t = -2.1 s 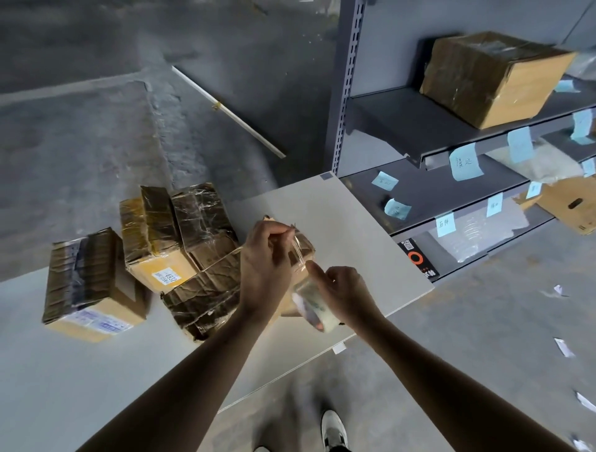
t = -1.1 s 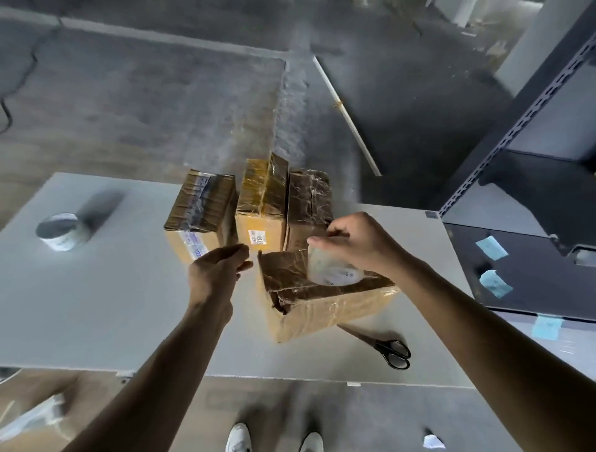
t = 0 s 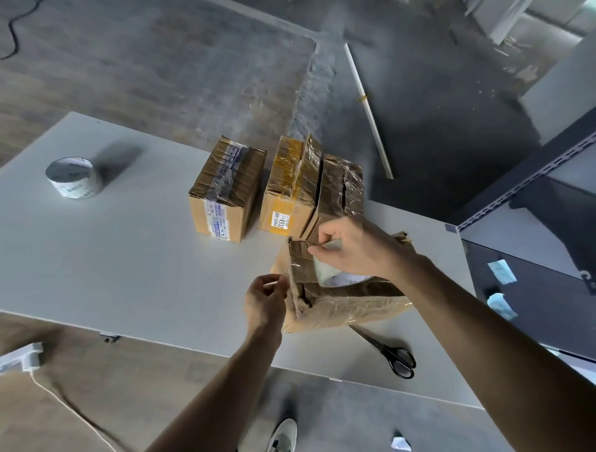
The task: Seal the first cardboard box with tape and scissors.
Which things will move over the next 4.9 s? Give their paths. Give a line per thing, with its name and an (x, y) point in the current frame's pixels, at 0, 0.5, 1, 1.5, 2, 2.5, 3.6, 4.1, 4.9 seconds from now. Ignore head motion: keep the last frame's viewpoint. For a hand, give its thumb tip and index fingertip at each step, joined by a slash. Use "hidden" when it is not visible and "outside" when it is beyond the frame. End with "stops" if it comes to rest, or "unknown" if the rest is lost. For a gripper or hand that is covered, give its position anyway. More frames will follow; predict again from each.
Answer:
clear tape roll: (339, 268) (338, 267) (338, 265) (405, 262) (462, 260) (462, 263) (466, 268) (447, 279) (428, 279)
large worn cardboard box: (343, 291) (343, 291) (354, 291) (358, 291) (361, 285) (367, 284) (361, 277) (359, 277) (342, 278)
left hand: (284, 276)/(284, 279) (273, 262)/(269, 262) (300, 250)/(294, 224) (301, 250)/(298, 226) (299, 250)/(297, 227) (319, 257)/(309, 221) (387, 270)/(361, 232) (388, 272)/(361, 234) (431, 309)/(420, 252)
right hand: (311, 247)/(331, 253) (312, 247)/(334, 254) (335, 230)/(358, 261) (380, 229)/(408, 247) (437, 238)/(467, 252) (437, 239)/(470, 256) (445, 251)/(475, 261) (429, 258)/(450, 270) (428, 255)/(426, 269)

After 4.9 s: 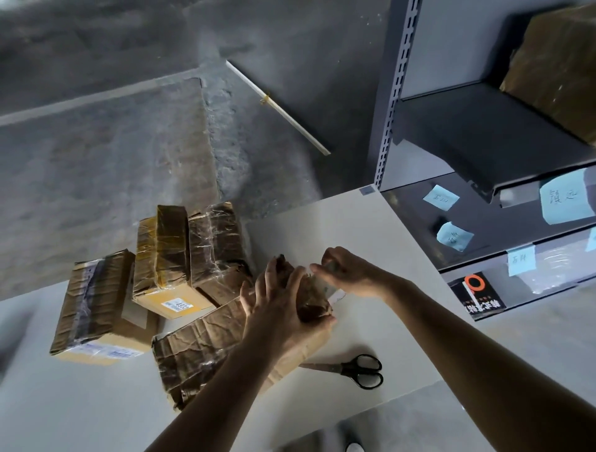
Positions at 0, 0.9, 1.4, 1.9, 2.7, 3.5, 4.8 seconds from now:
clear tape roll: (328, 284) (287, 250) (228, 280) (246, 291) (319, 257) (305, 284) (308, 288)
large worn cardboard box: (240, 340) (251, 334) (231, 358) (220, 347) (216, 349) (220, 340) (236, 351)
left hand: (336, 321)/(304, 264) (277, 324)/(235, 256) (237, 328)/(215, 276) (189, 359)/(176, 315) (176, 368)/(166, 338) (183, 354)/(164, 330) (289, 336)/(268, 264)
right hand: (309, 264)/(326, 272) (295, 203)/(282, 211) (217, 229)/(207, 250) (196, 266)/(254, 265) (275, 249)/(319, 238) (271, 268)/(309, 268) (291, 250)/(314, 279)

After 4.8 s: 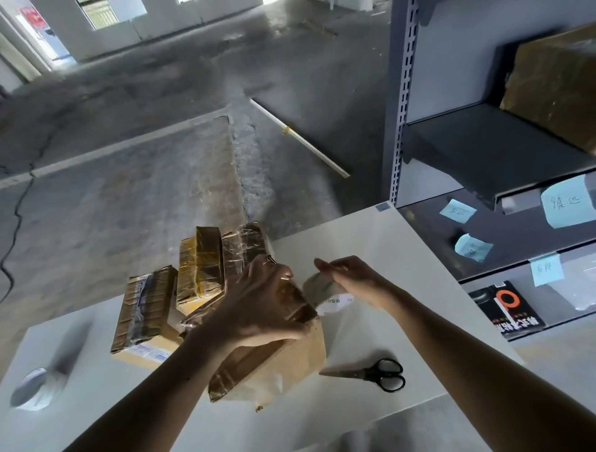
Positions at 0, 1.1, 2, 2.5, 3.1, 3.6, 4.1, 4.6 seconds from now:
clear tape roll: (328, 293) (234, 311) (223, 343) (298, 283) (320, 279) (328, 290) stops
large worn cardboard box: (265, 345) (245, 342) (264, 354) (266, 340) (268, 341) (267, 341) (254, 342) (251, 346)
left hand: (311, 331)/(292, 271) (195, 314)/(196, 315) (194, 352)/(184, 326) (190, 351)/(187, 325) (190, 353)/(188, 327) (203, 337)/(191, 328) (295, 296)/(264, 267) (326, 291)/(301, 291)
right hand: (311, 258)/(333, 286) (203, 282)/(250, 291) (193, 327)/(226, 330) (270, 280)/(312, 266) (292, 278)/(324, 264) (299, 282)/(324, 276) (300, 263)/(321, 277) (313, 267)/(336, 283)

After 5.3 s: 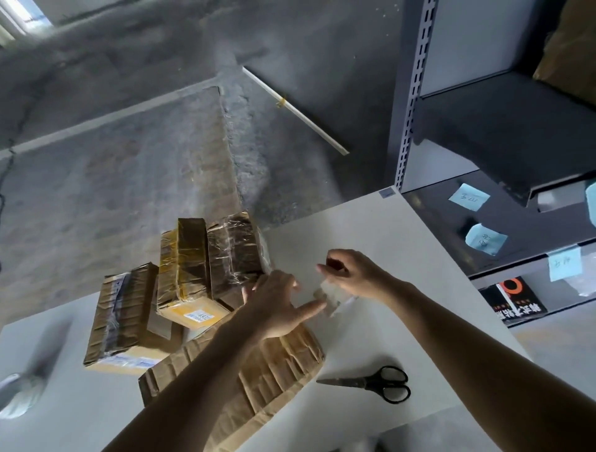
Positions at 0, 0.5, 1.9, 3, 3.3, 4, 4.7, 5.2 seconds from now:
clear tape roll: (335, 294) (331, 293) (335, 292) (338, 290) (339, 289) (340, 289) (339, 289) (352, 272)
large worn cardboard box: (240, 375) (252, 369) stops
black-handled scissors: (372, 383) (372, 383) (363, 380) (362, 360) (351, 350) (337, 337) (338, 339) (358, 334)
left hand: (322, 300)/(302, 289) (343, 281)/(334, 284) (339, 278)/(337, 279) (338, 278)/(339, 277) (339, 277)/(341, 278) (342, 283)/(341, 279) (341, 283)/(339, 279) (351, 270)/(349, 262)
right hand: (318, 267)/(337, 275) (335, 255)/(327, 256) (381, 381)/(370, 369) (357, 370)/(355, 371) (348, 355)/(340, 362) (330, 346)/(328, 353) (331, 352)/(333, 353) (359, 349)/(366, 344)

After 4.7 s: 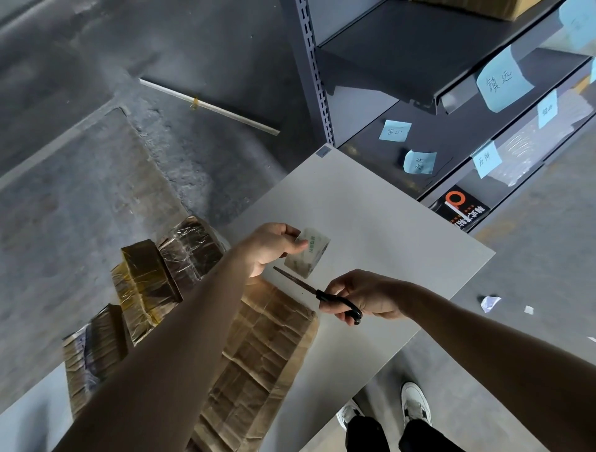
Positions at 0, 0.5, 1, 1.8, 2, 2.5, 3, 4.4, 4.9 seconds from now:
clear tape roll: (307, 252) (314, 231) (327, 238) (354, 236) (357, 230) (347, 239) (346, 255) (351, 278) (357, 281)
black-handled scissors: (322, 295) (340, 286) (352, 281) (363, 289) stops
left hand: (307, 245)/(305, 243) (312, 229)/(308, 224) (320, 244)/(323, 237) (345, 241)/(356, 239) (347, 236)/(356, 235) (336, 235)/(323, 207) (339, 237)/(338, 233) (330, 243)/(330, 247) (320, 251)/(330, 249)
right hand: (318, 309)/(322, 310) (345, 298)/(350, 291) (356, 280)/(358, 279) (351, 258)/(356, 229) (343, 252)/(349, 241) (343, 257)/(359, 258) (347, 272)/(344, 260) (341, 270)/(349, 272) (345, 262)/(351, 269)

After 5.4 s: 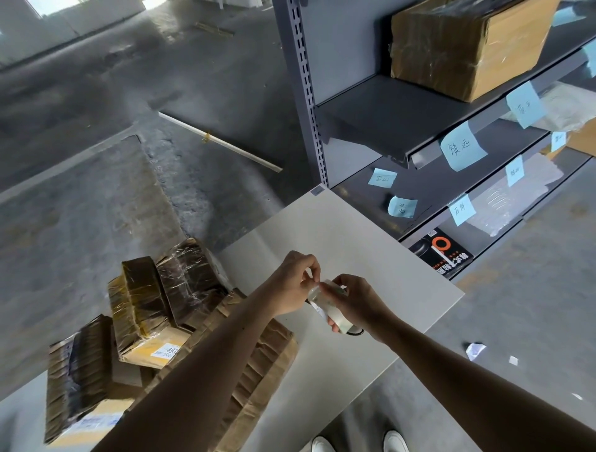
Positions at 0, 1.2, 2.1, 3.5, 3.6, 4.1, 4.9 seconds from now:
clear tape roll: (333, 308) (349, 270) stops
large worn cardboard box: (223, 370) (223, 370) (223, 370) (223, 370) (223, 370) (222, 392) (214, 402)
left hand: (314, 279)/(316, 277) (298, 264)/(298, 264) (259, 270)/(260, 273) (249, 281)/(252, 285) (249, 282)/(252, 286) (236, 337)/(210, 307) (223, 372)/(199, 321)
right hand: (318, 282)/(327, 295) (338, 286)/(343, 287) (263, 277)/(275, 309) (243, 312)/(259, 331) (245, 311)/(264, 333) (243, 313)/(260, 332) (230, 345)/(257, 326)

